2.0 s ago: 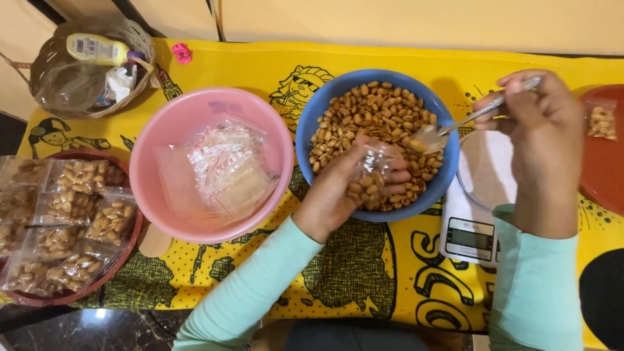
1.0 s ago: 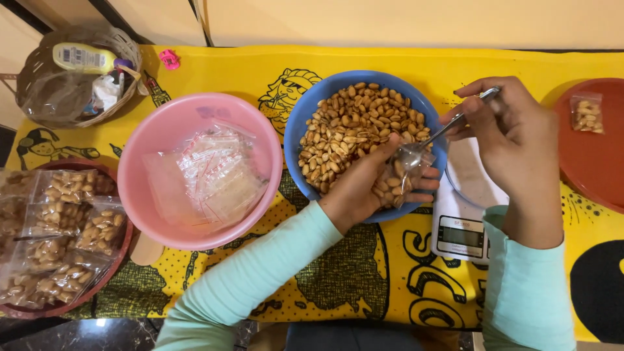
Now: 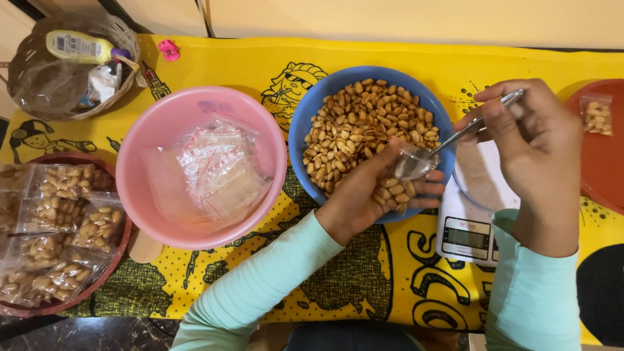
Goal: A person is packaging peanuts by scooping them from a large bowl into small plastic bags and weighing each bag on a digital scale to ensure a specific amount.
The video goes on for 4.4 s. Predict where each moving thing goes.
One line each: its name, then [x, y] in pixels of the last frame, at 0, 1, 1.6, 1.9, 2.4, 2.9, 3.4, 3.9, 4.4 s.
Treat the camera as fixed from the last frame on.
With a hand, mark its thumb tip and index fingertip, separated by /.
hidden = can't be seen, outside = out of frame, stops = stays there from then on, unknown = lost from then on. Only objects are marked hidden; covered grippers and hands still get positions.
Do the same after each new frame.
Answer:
metal spoon: [462, 132] [410, 128] [418, 131] [406, 137] [419, 112] [425, 114] [424, 115] [440, 112] [473, 112]
small clear zip bag of peanuts: [401, 180] [340, 122] [338, 123] [337, 122] [335, 123] [335, 123] [338, 124] [343, 129] [391, 176]
left hand: [397, 139]/[435, 160] [314, 93]/[354, 89] [314, 95]/[347, 89] [312, 94]/[346, 89] [311, 94]/[345, 90] [310, 94]/[345, 90] [313, 95]/[347, 91] [322, 100]/[356, 100] [384, 138]/[424, 153]
right hand: [489, 99]/[484, 100] [430, 102]/[429, 107] [434, 101]/[435, 107] [418, 110]/[419, 114] [441, 92]/[441, 98] [452, 95]/[448, 97] [444, 91]/[442, 99] [469, 90]/[465, 92] [505, 81]/[502, 88]

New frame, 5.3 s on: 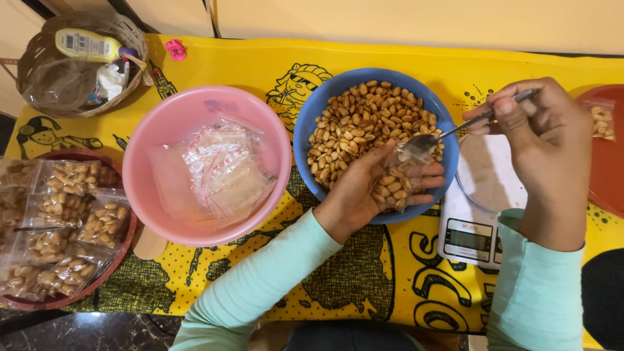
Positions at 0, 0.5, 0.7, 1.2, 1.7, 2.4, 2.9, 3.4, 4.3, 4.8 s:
metal spoon: [468, 123] [471, 127] [466, 131] [471, 132] [491, 102] [422, 123] [430, 122] [433, 116] [415, 124] [445, 113]
small clear zip bag of peanuts: [397, 179] [401, 181] [402, 181] [404, 184] [376, 157] [341, 129] [343, 129] [342, 130] [342, 129] [347, 134]
left hand: [394, 139]/[434, 157] [400, 142]/[439, 160] [402, 144]/[439, 162] [407, 148]/[442, 164] [380, 124]/[404, 133] [323, 97]/[358, 96] [326, 97]/[364, 98] [325, 97]/[362, 98] [325, 97]/[361, 98] [335, 101]/[369, 104]
right hand: [498, 96]/[496, 100] [501, 94]/[499, 99] [492, 98]/[490, 102] [495, 96]/[491, 100] [531, 74]/[525, 80] [442, 99]/[438, 107] [451, 99]/[448, 103] [456, 92]/[454, 100] [432, 102]/[428, 109] [472, 91]/[467, 95]

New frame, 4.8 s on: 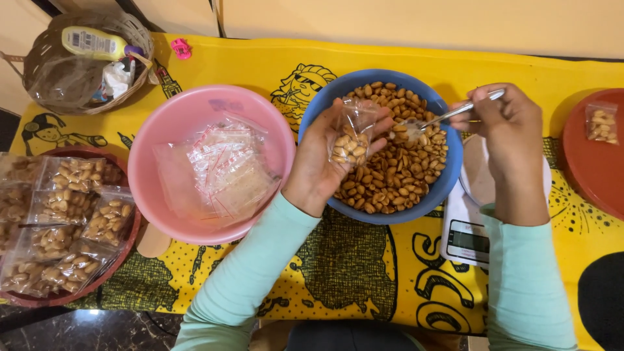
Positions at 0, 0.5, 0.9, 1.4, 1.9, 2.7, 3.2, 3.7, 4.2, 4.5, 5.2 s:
metal spoon: [449, 114] [478, 108] [448, 127] [459, 122] [458, 124] [454, 131] [472, 117] [420, 121] [427, 119] [433, 116] [426, 119]
small clear zip bag of peanuts: [352, 134] [385, 164] [387, 168] [389, 170] [389, 170] [391, 173] [385, 166] [342, 125] stops
left hand: [340, 100]/[374, 104] [384, 129]/[416, 144] [387, 131]/[422, 148] [388, 134]/[423, 153] [388, 133]/[423, 149] [395, 135]/[428, 151] [391, 131]/[418, 142] [325, 93]/[356, 95] [328, 93]/[357, 95] stops
right hand: [476, 92]/[472, 96] [508, 83]/[503, 91] [474, 100]/[467, 106] [485, 102]/[482, 104] [487, 101]/[483, 103] [482, 100]/[476, 104] [503, 88]/[500, 93] [445, 100]/[441, 102] [452, 99]/[446, 99] [463, 95]/[456, 95] [449, 97]/[445, 103]

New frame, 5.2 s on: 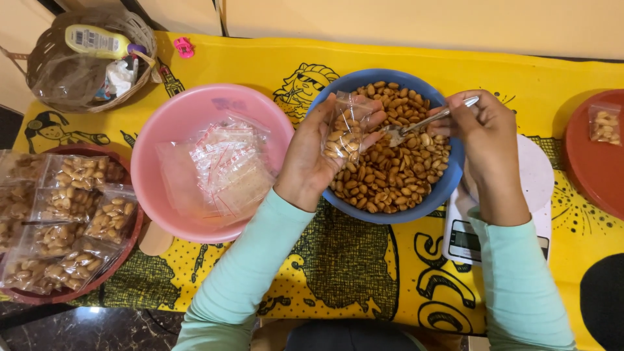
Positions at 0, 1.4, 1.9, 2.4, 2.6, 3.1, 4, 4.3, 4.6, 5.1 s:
metal spoon: [429, 119] [463, 121] [469, 122] [476, 119] [472, 121] [425, 133] [410, 139] stops
small clear zip bag of peanuts: [346, 129] [390, 171] [394, 174] [394, 176] [394, 174] [389, 164] [545, 160] [524, 172] [520, 176] [520, 176]
left hand: [333, 95]/[363, 97] [395, 135]/[425, 151] [407, 161]/[426, 151] [408, 168]/[429, 155] [408, 162]/[423, 152] [406, 149]/[415, 141] [467, 248]/[481, 232] [456, 240]/[469, 230] [455, 241]/[467, 226] [455, 240]/[465, 221]
right hand: [452, 97]/[448, 103] [493, 94]/[490, 94] [504, 92]/[500, 92] [507, 90]/[506, 92] [503, 91]/[502, 94] [465, 115]/[470, 113] [561, 176]/[565, 165] [534, 193]/[531, 185] [587, 200]/[583, 200] outside

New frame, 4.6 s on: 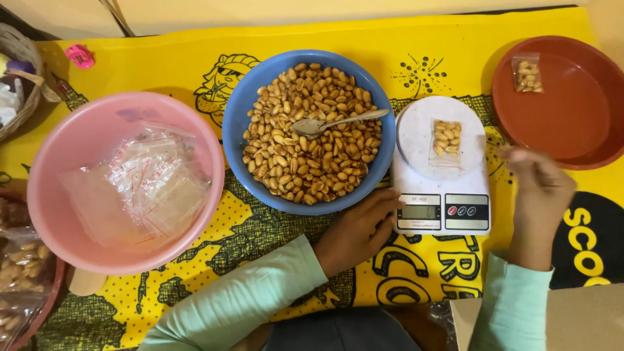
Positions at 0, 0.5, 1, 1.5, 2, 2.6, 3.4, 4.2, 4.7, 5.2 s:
metal spoon: [340, 121] [340, 121] [340, 121] [340, 121] [340, 121] [346, 120] [406, 86] [371, 110] [360, 113] [382, 87]
small clear zip bag of peanuts: [447, 142] [447, 142] [447, 142] [444, 144] [402, 224] [291, 161] [298, 166] stops
left hand: [394, 220]/[404, 202] [394, 219]/[403, 197] [393, 220]/[404, 202] [397, 230]/[412, 215] [378, 243]/[388, 171] [304, 164]/[314, 152] [315, 174]/[316, 150] [317, 177]/[315, 149] [315, 179]/[314, 153] [309, 170]/[317, 156]
right hand: [514, 154]/[510, 155] [598, 160]/[587, 161] [530, 164]/[542, 152] [459, 169]/[459, 162] [438, 199]/[432, 200] [359, 123]/[361, 109] [440, 48]/[439, 60] [390, 77]/[395, 85] [374, 73]/[375, 86] [404, 49]/[404, 59]

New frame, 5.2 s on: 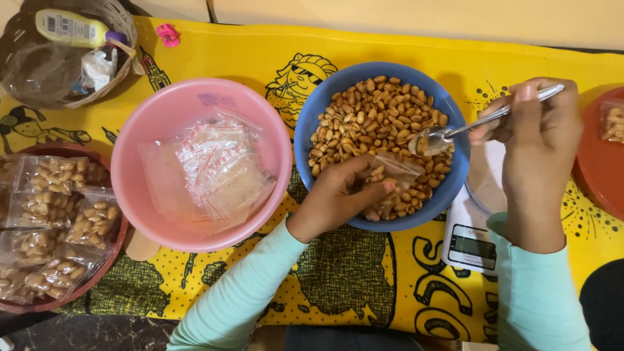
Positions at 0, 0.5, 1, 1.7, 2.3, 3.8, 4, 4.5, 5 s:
metal spoon: [486, 119] [463, 123] [440, 141] [449, 142] stops
small clear zip bag of peanuts: [390, 183] [386, 181] [386, 174] [389, 175] [398, 182] [405, 186] stops
left hand: [391, 188]/[398, 175] [385, 174]/[365, 192] [382, 169]/[397, 161] [379, 164]/[392, 154] [396, 175]/[403, 166] [397, 181]/[403, 172] [398, 182]/[406, 175] [399, 185]/[405, 175] [403, 187]/[410, 177]
right hand: [524, 85]/[517, 95] [485, 98]/[502, 95] [458, 127]/[462, 125] [395, 166]/[396, 156] [407, 183]/[412, 169] [418, 180]/[416, 175] [412, 183]/[412, 179] stops

